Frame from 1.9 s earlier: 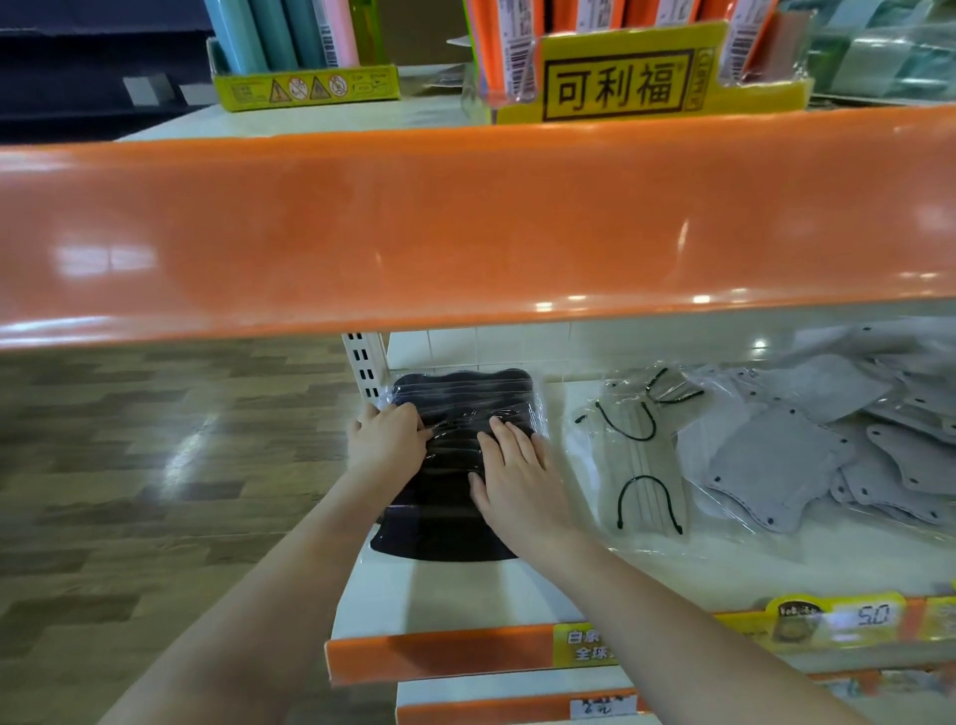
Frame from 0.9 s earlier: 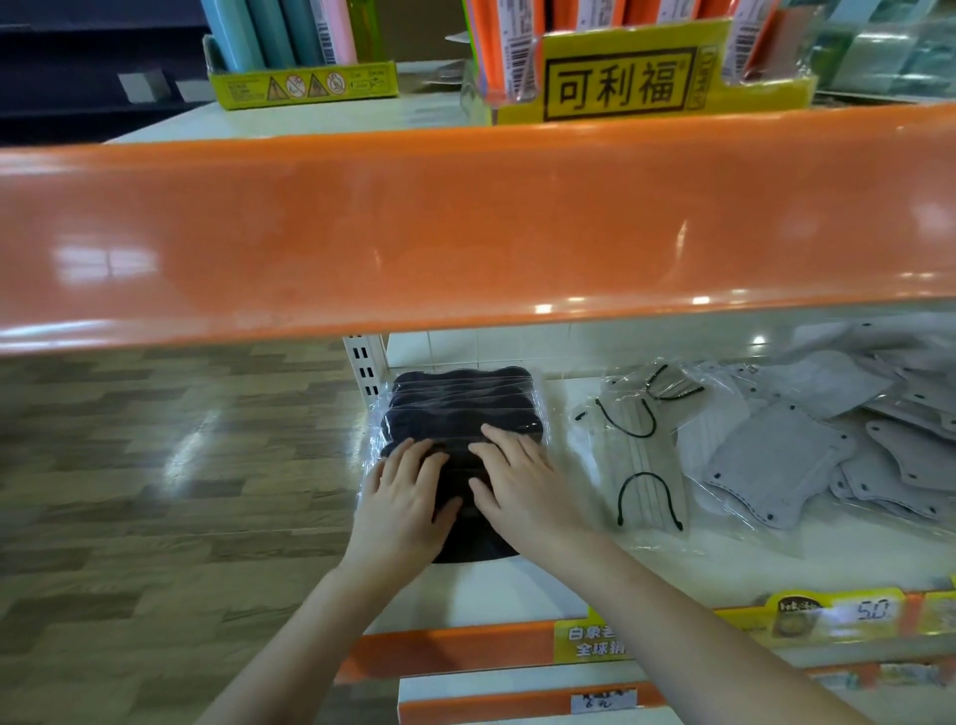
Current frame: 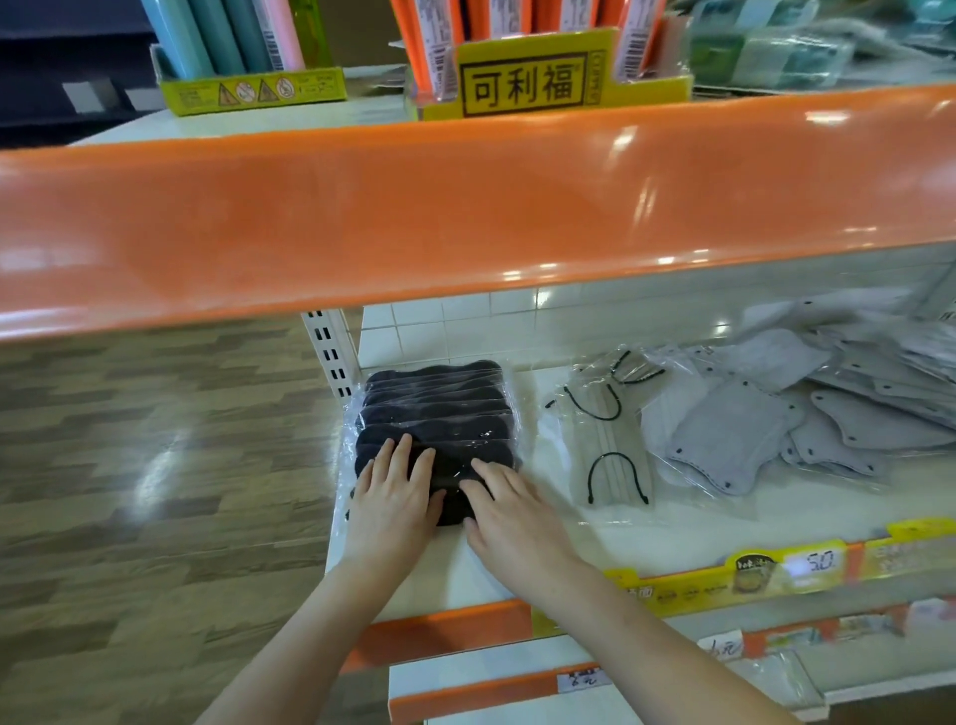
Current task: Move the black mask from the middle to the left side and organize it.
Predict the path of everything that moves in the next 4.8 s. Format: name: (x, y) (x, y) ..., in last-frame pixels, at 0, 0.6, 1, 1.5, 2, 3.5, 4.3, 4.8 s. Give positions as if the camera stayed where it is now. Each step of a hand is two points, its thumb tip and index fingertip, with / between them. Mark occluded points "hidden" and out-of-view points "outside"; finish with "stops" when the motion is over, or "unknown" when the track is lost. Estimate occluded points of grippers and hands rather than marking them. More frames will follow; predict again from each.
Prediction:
black wrapped mask: (732, 433) (732, 433) (732, 433) (743, 428) (750, 413) (456, 474) (447, 502) (407, 513)
left hand: (430, 511)/(418, 468) (607, 496)/(605, 488) (711, 494)/(699, 496) (713, 533)/(715, 504) (728, 393)/(732, 393) (396, 493)/(416, 472) (425, 510)/(417, 498) (516, 489)/(516, 487)
right hand: (469, 544)/(471, 507) (647, 494)/(629, 476) (745, 498)/(719, 475) (742, 507)/(748, 493) (805, 406)/(798, 404) (526, 486)/(498, 479) (475, 526)/(470, 512) (567, 488)/(554, 477)

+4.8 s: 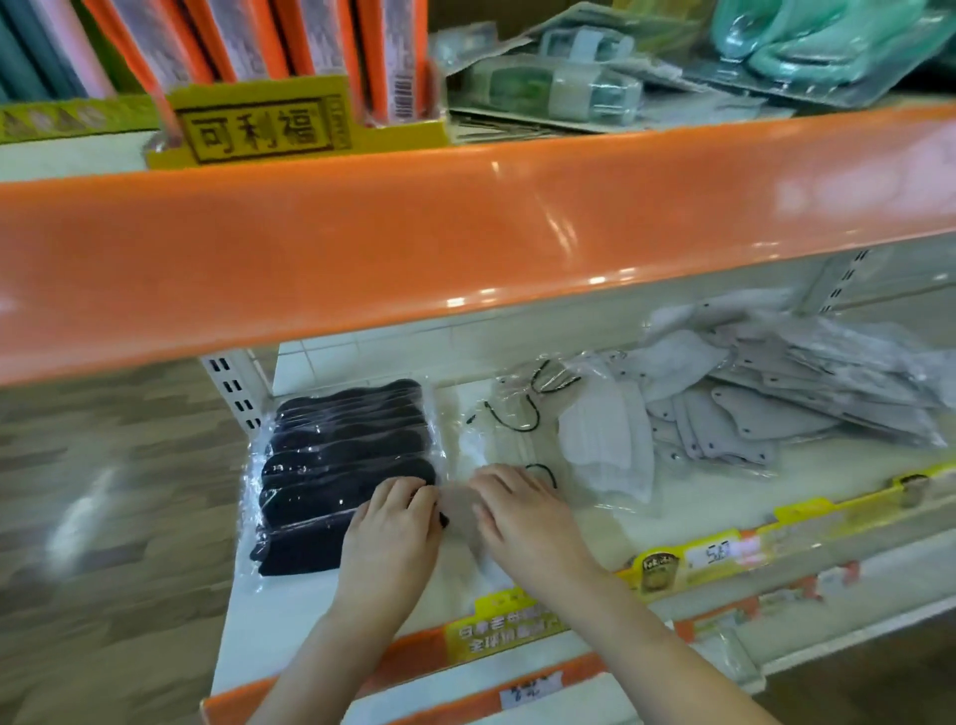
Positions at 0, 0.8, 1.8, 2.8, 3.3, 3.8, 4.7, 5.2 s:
black wrapped mask: hidden hidden hidden hidden hidden (743, 390) (607, 411) (590, 414)
black wrapped mask: (714, 429) (714, 429) (694, 430) (584, 472) (587, 455) (581, 475) stops
gray-backed wrapped mask: hidden hidden hidden hidden hidden hidden (613, 379) (577, 385)
left hand: (430, 511)/(433, 508) (648, 496)/(624, 473) (696, 458)/(689, 444) (540, 455)/(540, 434) (602, 450)/(601, 432) (728, 398)/(735, 408) (526, 403)/(540, 401) (573, 442)/(550, 422)
right hand: (480, 505)/(470, 494) (667, 461)/(660, 444) (728, 415)/(734, 418) (699, 486)/(702, 456) (722, 488)/(721, 451) (739, 409)/(723, 410) (675, 467)/(639, 446) (616, 433)/(600, 410)

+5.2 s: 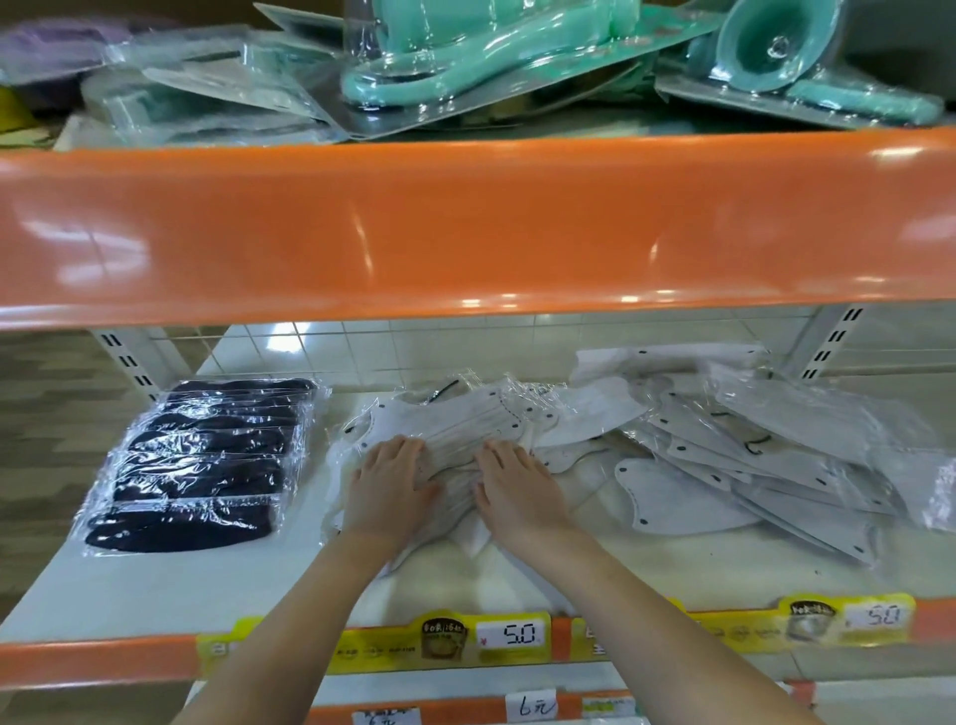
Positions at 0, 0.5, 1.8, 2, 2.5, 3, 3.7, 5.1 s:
black wrapped mask: (448, 448) (448, 437) (190, 475) (158, 485) (172, 538) (156, 534) (164, 544) (164, 544)
black wrapped mask: (568, 454) (568, 454) (568, 454) (568, 454) (568, 454) (568, 454) (568, 454) (551, 472)
gray-backed wrapped mask: (456, 414) (421, 432) stops
left hand: (434, 475)/(422, 449) (395, 439)/(394, 444) (191, 497)/(197, 474) (110, 493)/(133, 480) (121, 578)/(145, 551) (135, 545)/(153, 539) (352, 514)/(371, 508) (517, 505)/(518, 494)
right hand: (478, 475)/(476, 446) (506, 460)/(496, 447) (268, 446)/(275, 442) (221, 479)/(220, 467) (243, 550)/(223, 537) (193, 546)/(206, 538) (400, 522)/(404, 505) (571, 493)/(555, 471)

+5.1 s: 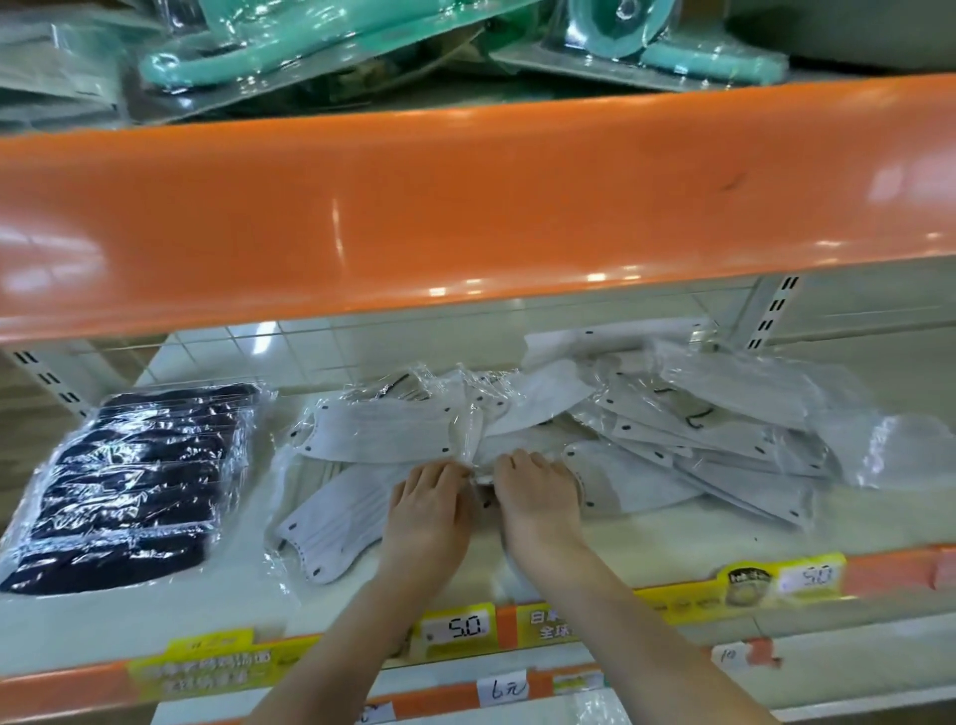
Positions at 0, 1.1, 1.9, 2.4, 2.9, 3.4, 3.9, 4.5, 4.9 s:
black wrapped mask: (500, 460) (448, 467) (310, 470) (150, 521) (155, 556) (163, 563) (118, 572) stops
black wrapped mask: (344, 516) (344, 516) (344, 516) (344, 516) (344, 516) (344, 516) (344, 516) (344, 516) (376, 493)
left hand: (464, 496)/(467, 485) (356, 469)/(367, 439) (246, 478)/(255, 475) (38, 543)/(55, 530) (47, 586)/(69, 584) (100, 585)/(92, 577) (219, 533)/(234, 538) (308, 555)/(324, 532) (316, 584)/(336, 526)
right hand: (520, 480)/(505, 458) (522, 448)/(523, 438) (342, 470)/(330, 457) (172, 540)/(157, 520) (164, 573)/(160, 552) (122, 585)/(143, 573) (268, 569)/(290, 529) (338, 584)/(364, 535) (326, 576)/(356, 536)

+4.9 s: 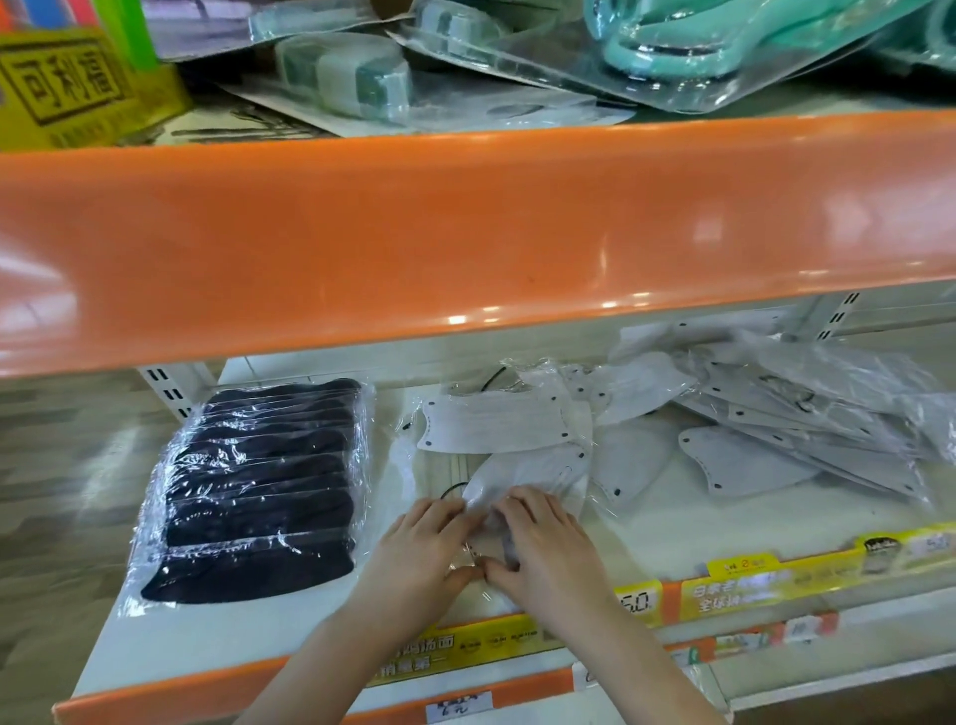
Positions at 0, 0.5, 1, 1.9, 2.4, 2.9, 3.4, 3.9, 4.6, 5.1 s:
black wrapped mask: (523, 481) (526, 489) (511, 460) (360, 490) (264, 580) (274, 576) (299, 564) (239, 577) stops
white wrapped mask: (570, 478) (570, 478) (570, 478) (570, 478) (570, 478) (570, 478) (570, 478) (570, 478) (570, 478) (576, 438)
left hand: (479, 571)/(482, 515) (470, 513)/(486, 502) (428, 453)/(440, 452) (306, 521)/(311, 502) (168, 608)/(184, 596) (195, 604)/(201, 588) (233, 575)/(237, 567) (438, 532)/(452, 526) (607, 513)/(573, 449) (557, 468)/(554, 453)
right hand: (484, 564)/(494, 525) (514, 564)/(509, 507) (551, 430)/(564, 424) (441, 486)/(396, 468) (338, 591)/(281, 579) (274, 604)/(281, 592) (292, 565)/(290, 533) (486, 541)/(480, 506) (599, 534)/(631, 494) (624, 542)/(636, 512)

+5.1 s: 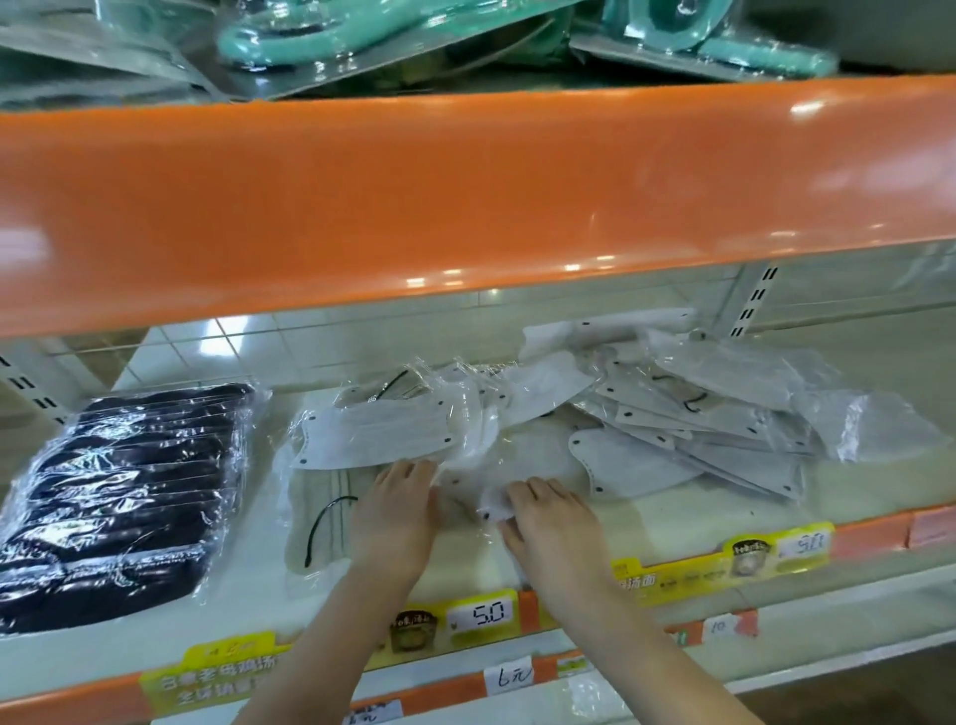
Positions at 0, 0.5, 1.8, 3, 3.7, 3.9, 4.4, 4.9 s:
white wrapped mask: (463, 441) (421, 412) (529, 446) (529, 446) (529, 446) (529, 446) (529, 446) hidden
gray-backed wrapped mask: (523, 466) (508, 484) (485, 476) hidden hidden hidden hidden hidden
gray-backed wrapped mask: hidden hidden (622, 407) (499, 403) (468, 431) (455, 430) (429, 409) (381, 470)
gray-backed wrapped mask: hidden hidden hidden (572, 387) (541, 383) (573, 383) (555, 432) (498, 448)
left hand: (432, 473)/(435, 457) (374, 455)/(371, 454) (568, 451)/(576, 415) (471, 382)/(495, 385) (488, 436)/(500, 410) (537, 429)/(533, 421) (474, 414)/(489, 428) (339, 470)/(327, 458)
right hand: (504, 547)/(514, 516) (535, 577)/(514, 542) (669, 412)/(664, 390) (606, 428)/(605, 402) (567, 431)/(567, 398) (596, 389)/(606, 400) (509, 485)/(500, 429) (538, 530)/(523, 488)

